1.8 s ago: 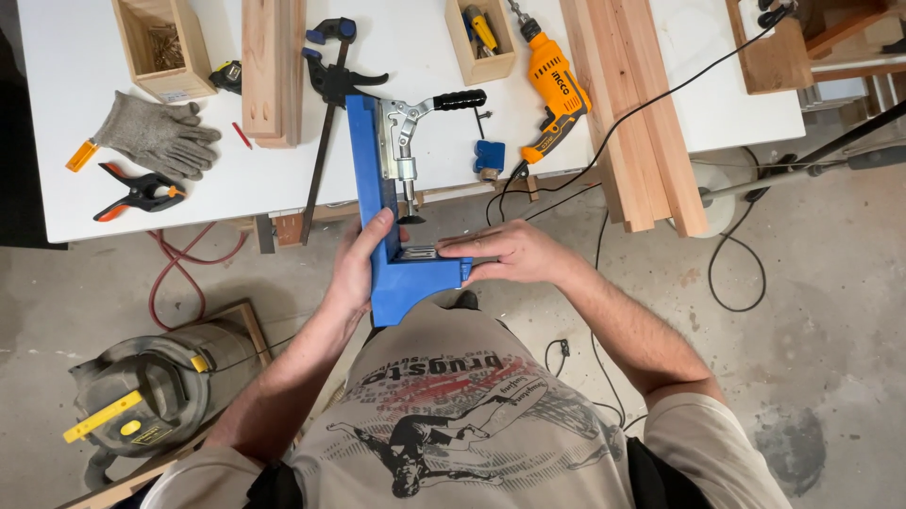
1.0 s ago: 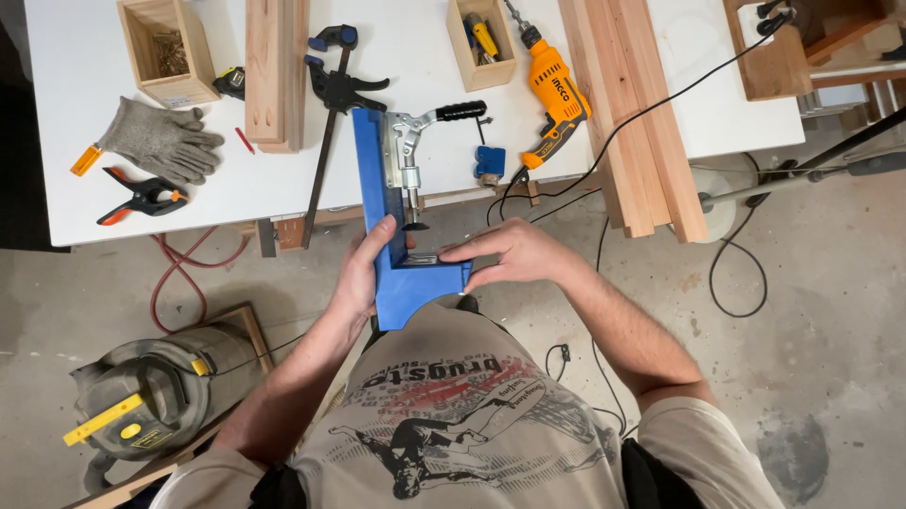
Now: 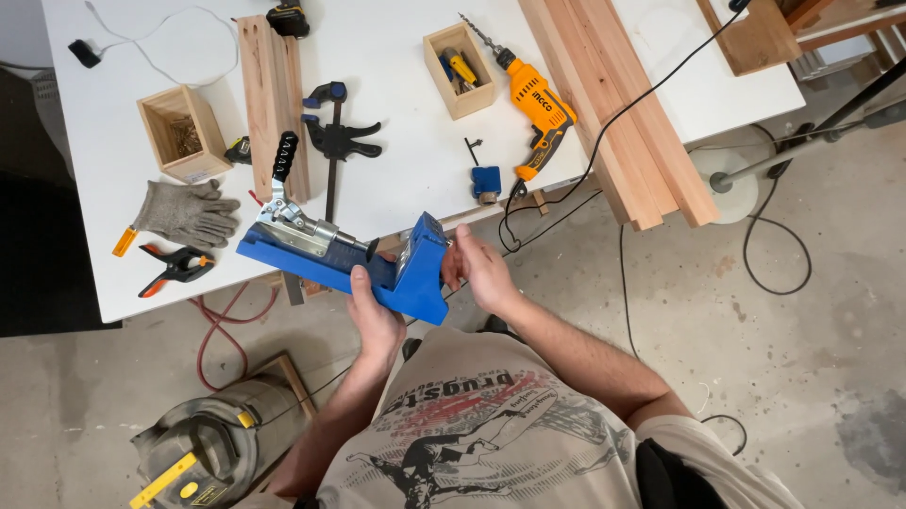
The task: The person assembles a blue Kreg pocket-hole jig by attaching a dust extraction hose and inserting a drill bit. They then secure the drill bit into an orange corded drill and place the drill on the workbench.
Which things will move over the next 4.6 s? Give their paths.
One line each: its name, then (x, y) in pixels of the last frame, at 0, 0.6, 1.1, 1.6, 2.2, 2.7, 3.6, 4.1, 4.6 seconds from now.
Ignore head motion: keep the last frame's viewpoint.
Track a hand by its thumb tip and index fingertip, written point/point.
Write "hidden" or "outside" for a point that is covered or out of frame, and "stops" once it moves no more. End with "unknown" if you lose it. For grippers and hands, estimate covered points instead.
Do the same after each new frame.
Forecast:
left hand: (358, 266)/(377, 258) (361, 264)/(380, 256) (363, 265)/(374, 257) (363, 267)/(370, 256) (372, 270)/(370, 254) (388, 284)/(366, 259) (352, 269)/(383, 244) (367, 278)/(375, 258) (361, 272)/(359, 247)
right hand: (461, 224)/(440, 279) (450, 240)/(447, 253) (448, 233)/(460, 258) (448, 241)/(449, 260) (447, 234)/(461, 254) (459, 227)/(457, 247) (453, 245)/(444, 266) (454, 244)/(463, 257) (457, 244)/(442, 258)

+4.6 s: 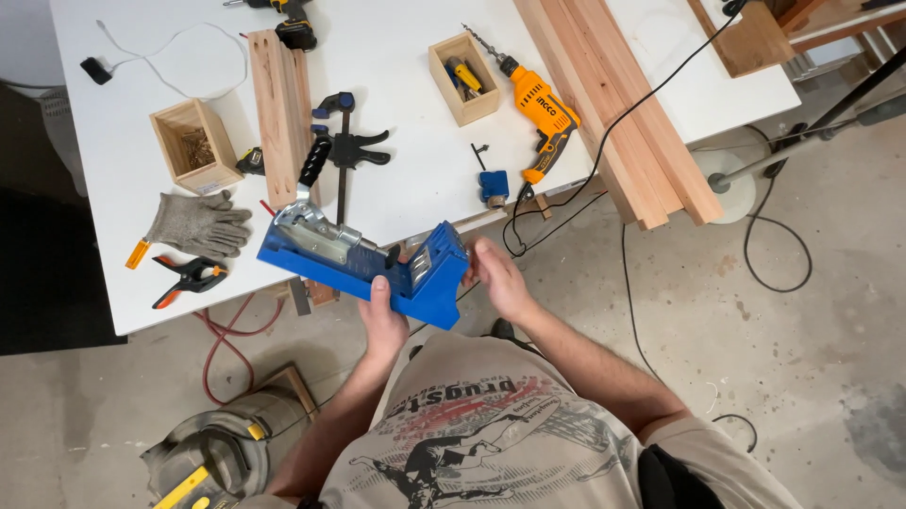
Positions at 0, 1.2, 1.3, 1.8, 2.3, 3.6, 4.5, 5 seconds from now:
blue pocket-hole jig: (368, 266) (541, 197) (545, 195) (539, 208) (539, 212) (429, 165) (435, 155) (435, 155)
black chuck key: (478, 154) (478, 154) (478, 154) (478, 154) (478, 154) (478, 154) (501, 85) (514, 44)
left hand: (384, 271)/(379, 248) (433, 216)/(431, 204) (429, 173)/(424, 170) (462, 226)/(468, 224) (444, 166)/(442, 151) (375, 321)/(380, 309) (507, 105)/(508, 113) (584, 106)/(565, 81)
right hand: (477, 242)/(463, 256) (560, 231)/(580, 206) (562, 229)/(583, 204) (561, 242)/(581, 216) (557, 248)/(579, 221) (427, 199)/(439, 172) (498, 141)/(493, 137) (513, 43)/(510, 46)

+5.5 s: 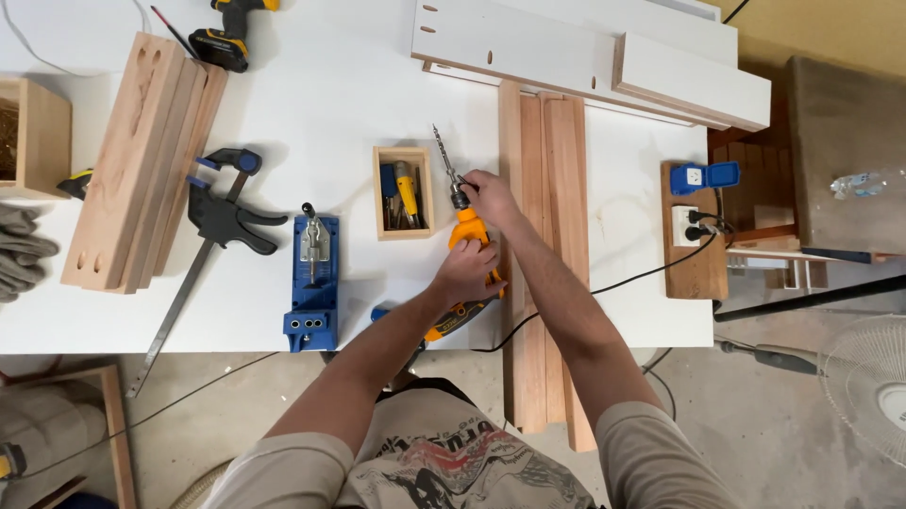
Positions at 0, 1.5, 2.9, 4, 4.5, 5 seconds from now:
steel stepped drill bit: (444, 153) (444, 153) (444, 153) (420, 258) (309, 300) (247, 269)
black chuck key: (466, 185) hidden hidden hidden hidden (393, 270)
left hand: (507, 283)/(495, 258) (503, 271)/(483, 267) (495, 277)/(473, 270) (422, 272)/(421, 252) (304, 286)/(320, 285) (217, 266)/(251, 266)
right hand: (463, 184)/(462, 179) (449, 181)/(467, 184) (470, 181)/(466, 188) (442, 254)/(440, 260) (409, 262)/(403, 259) (274, 297)/(274, 285)

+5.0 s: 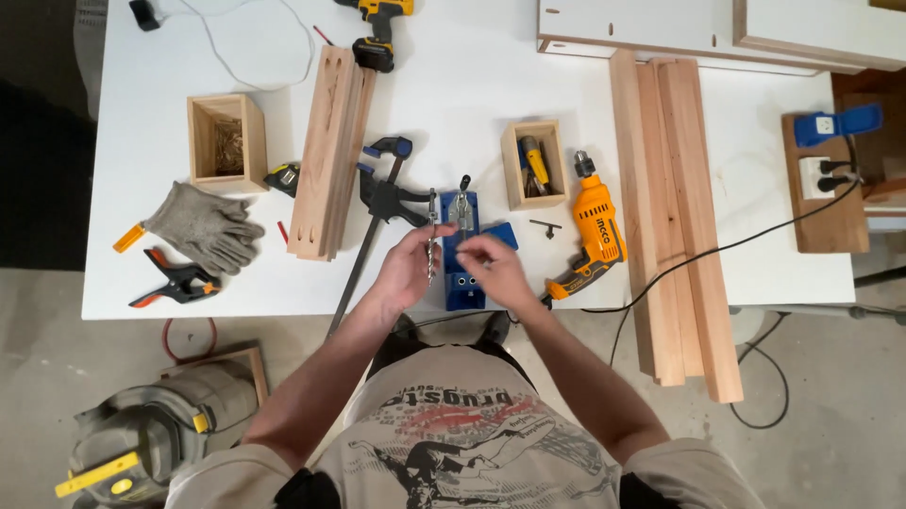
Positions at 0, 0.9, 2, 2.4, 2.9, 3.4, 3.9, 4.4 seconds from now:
steel stepped drill bit: (432, 233) (439, 240) (456, 242) (462, 245) (464, 247) (451, 249) (452, 248) (422, 245)
left hand: (430, 224)/(453, 224) (447, 231)/(458, 236) (450, 216)/(442, 211) (453, 213)/(447, 210) (456, 213)/(451, 212) (469, 204)/(475, 219) (464, 208)/(468, 226) (442, 201)/(444, 227)
right hand: (456, 256)/(456, 245) (492, 219)/(491, 208) (495, 227)/(477, 219) (479, 228)/(473, 221) (472, 227)/(471, 223) (466, 238)/(462, 267) (463, 243)/(466, 272) (458, 252)/(472, 278)

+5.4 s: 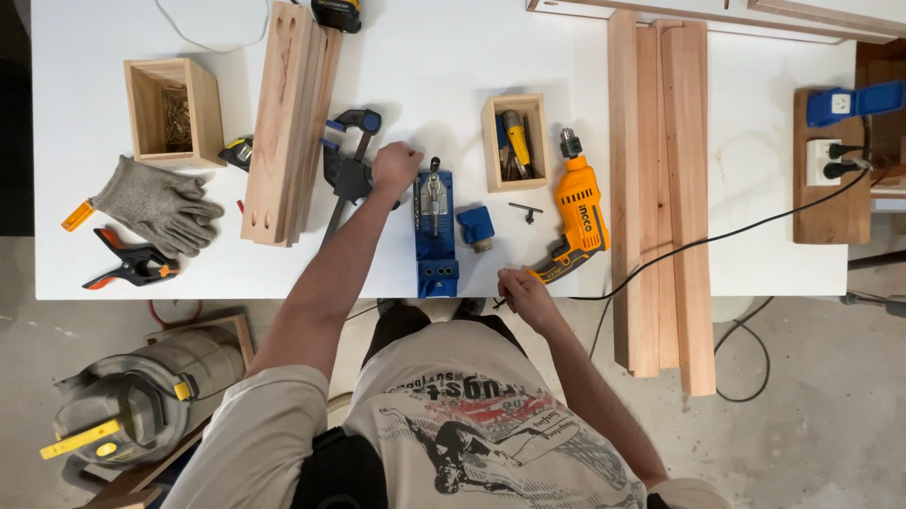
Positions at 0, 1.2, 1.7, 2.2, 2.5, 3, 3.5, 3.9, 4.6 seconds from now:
left hand: (421, 156)/(413, 165) (398, 188)/(392, 173) (405, 227)/(404, 222) (420, 186)/(413, 183) (419, 189)/(418, 187) (421, 190)/(416, 188) (414, 175)/(416, 181) stops
right hand: (502, 270)/(499, 295) (501, 264)/(492, 278) (460, 142)/(461, 153) (405, 163)/(421, 165) (413, 179)/(428, 165) (412, 179)/(423, 171) (411, 168)/(416, 174) (412, 165)/(432, 166) (413, 161)/(419, 166)

